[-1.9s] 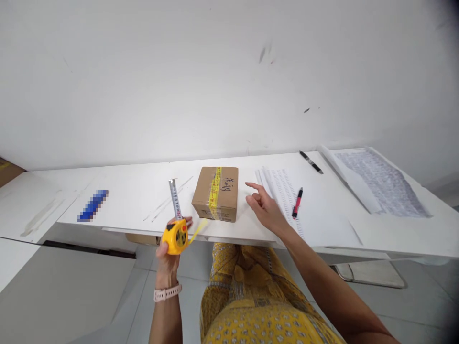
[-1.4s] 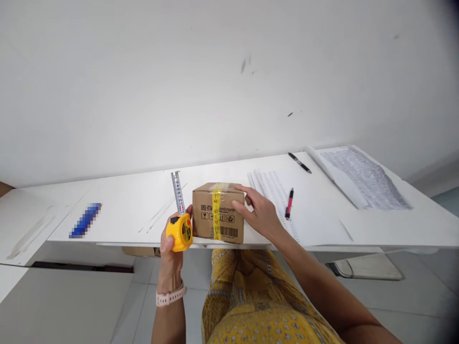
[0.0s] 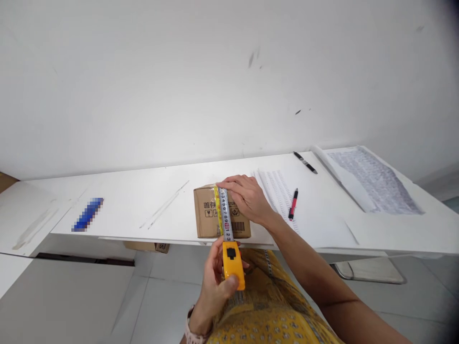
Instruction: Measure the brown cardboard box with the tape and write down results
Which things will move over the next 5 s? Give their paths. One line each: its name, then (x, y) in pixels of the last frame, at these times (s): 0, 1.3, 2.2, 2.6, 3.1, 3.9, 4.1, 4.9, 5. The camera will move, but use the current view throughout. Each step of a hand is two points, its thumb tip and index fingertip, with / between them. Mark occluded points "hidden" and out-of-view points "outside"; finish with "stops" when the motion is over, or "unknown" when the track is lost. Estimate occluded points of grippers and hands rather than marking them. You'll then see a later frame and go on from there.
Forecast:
brown cardboard box: (222, 211) (219, 213) (207, 193) stops
yellow tape measure: (232, 266) (198, 281) (261, 256) (303, 173) (285, 181) (280, 182) stops
red and black pen: (293, 204) (293, 204) (293, 204) (293, 204) (339, 193) (328, 198) stops
left hand: (233, 276)/(229, 238) (188, 306)/(198, 251) (264, 271)/(243, 226) (303, 184)/(298, 156) (283, 201)/(286, 182) (306, 241)/(305, 217) stops
right hand: (234, 188)/(218, 185) (232, 209)/(220, 201) (264, 229)/(251, 224) (295, 183)/(302, 181) (341, 189)/(331, 182) (304, 194)/(308, 197) (306, 197)/(316, 203) stops

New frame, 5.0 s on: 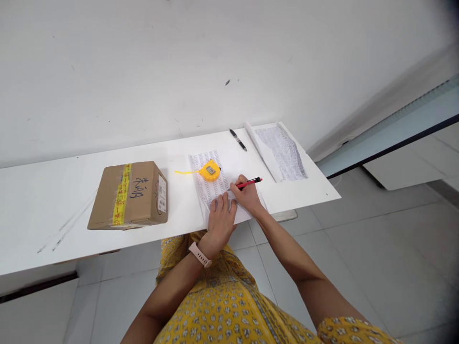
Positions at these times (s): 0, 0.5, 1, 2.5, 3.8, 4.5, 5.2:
yellow tape measure: (209, 171) (209, 171) (209, 171) (209, 171) (117, 327) (111, 316) (10, 250)
red and black pen: (246, 183) (246, 182) (246, 183) (248, 186) (212, 206) stops
left hand: (233, 221)/(233, 201) (234, 221)/(233, 200) (234, 221)/(233, 200) (236, 219)/(232, 199) outside/(135, 274) (87, 316)/(125, 266) outside/(37, 217)
right hand: (232, 185)/(240, 189) (232, 184)/(239, 188) (233, 184)/(240, 189) (239, 178)/(240, 179) (124, 183)/(150, 190) (111, 175)/(135, 179) (140, 211)/(156, 217)

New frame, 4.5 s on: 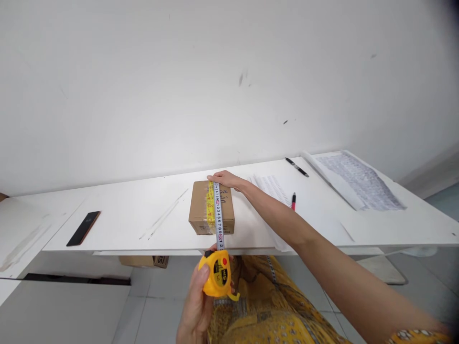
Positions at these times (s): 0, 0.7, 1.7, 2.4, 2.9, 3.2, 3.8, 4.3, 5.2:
brown cardboard box: (212, 206) (212, 206) (212, 206) (212, 206) (211, 195) (211, 194) (210, 192) (210, 194) (212, 197)
yellow tape measure: (216, 273) (156, 215) (179, 236) (189, 241) (208, 225) (220, 230) (222, 230) (220, 233) (251, 291)
left hand: (207, 262)/(218, 244) (152, 207)/(165, 200) (179, 243)/(195, 218) (186, 238)/(188, 226) (207, 223)/(208, 208) (219, 227)/(220, 214) (224, 230)/(221, 215) (224, 233)/(220, 220) (255, 301)/(249, 267)
right hand: (205, 179)/(217, 185) (232, 202)/(241, 211) (231, 209)/(240, 216) (217, 225)/(214, 206) (215, 177)/(212, 178) (216, 170)/(212, 177) (210, 170)/(214, 176) (211, 174)/(214, 177) (275, 222)/(265, 226)

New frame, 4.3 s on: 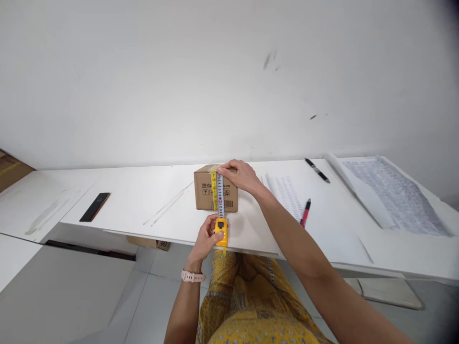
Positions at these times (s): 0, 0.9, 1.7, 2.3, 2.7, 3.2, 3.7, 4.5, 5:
yellow tape measure: (221, 232) (246, 296) (295, 184) (285, 192) stops
red and black pen: (306, 213) (306, 213) (315, 216) (353, 212) (349, 213) (344, 212) stops
left hand: (225, 233)/(222, 218) (249, 308)/(247, 271) (298, 193)/(305, 188) (304, 246)/(312, 238) (321, 256)/(316, 228) (313, 253)/(318, 228) stops
right hand: (218, 169)/(221, 173) (283, 231)/(270, 234) (308, 204)/(305, 201) (336, 203)/(326, 213) (319, 207)/(321, 211) (316, 209)/(326, 218) stops

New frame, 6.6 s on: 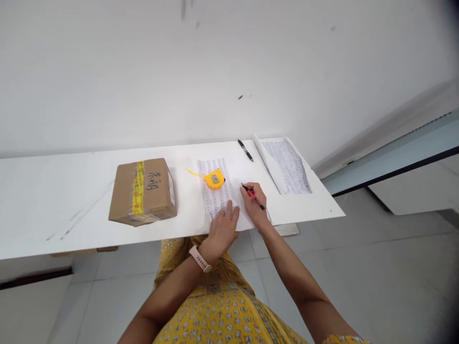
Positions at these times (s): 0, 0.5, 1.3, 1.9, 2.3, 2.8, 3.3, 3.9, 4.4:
yellow tape measure: (214, 179) (210, 181) (169, 270) (146, 286) (119, 320) (133, 304) (131, 302) (29, 263) (71, 230)
red and black pen: (253, 196) (232, 211) stops
left hand: (235, 231)/(239, 208) (223, 250)/(228, 230) (162, 282)/(166, 232) (167, 280)/(150, 256) (111, 314)/(139, 279) (121, 295)/(143, 266) (123, 295)/(143, 259) (28, 271)/(72, 232) (66, 236)/(104, 210)
right hand: (246, 190)/(245, 190) (210, 190)/(207, 174) (170, 266)/(163, 242) (131, 270)/(146, 258) (123, 156)/(142, 160) (122, 174)/(139, 176) (122, 169)/(140, 174) (160, 197)/(173, 204) (152, 200)/(167, 205)

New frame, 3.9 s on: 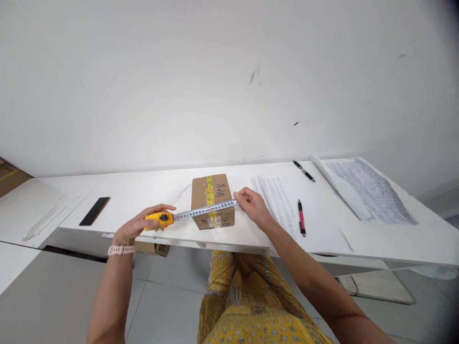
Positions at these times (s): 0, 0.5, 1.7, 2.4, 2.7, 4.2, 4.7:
brown cardboard box: (212, 201) (212, 201) (212, 201) (219, 212) (218, 213) (209, 195) (209, 195)
yellow tape measure: (159, 221) (177, 208) (183, 238) (212, 257) (217, 262) (219, 274) (242, 249)
left hand: (161, 224)/(175, 210) (177, 209)/(191, 200) (180, 237)/(183, 225) (212, 253)/(216, 237) (215, 256)/(221, 241) (224, 283)/(219, 253) (253, 262)/(226, 215)
right hand: (234, 193)/(241, 202) (225, 196)/(233, 204) (235, 207)/(235, 193) (230, 197)/(223, 183) (230, 196)/(215, 187) (241, 203)/(234, 188) (269, 227)/(258, 223)

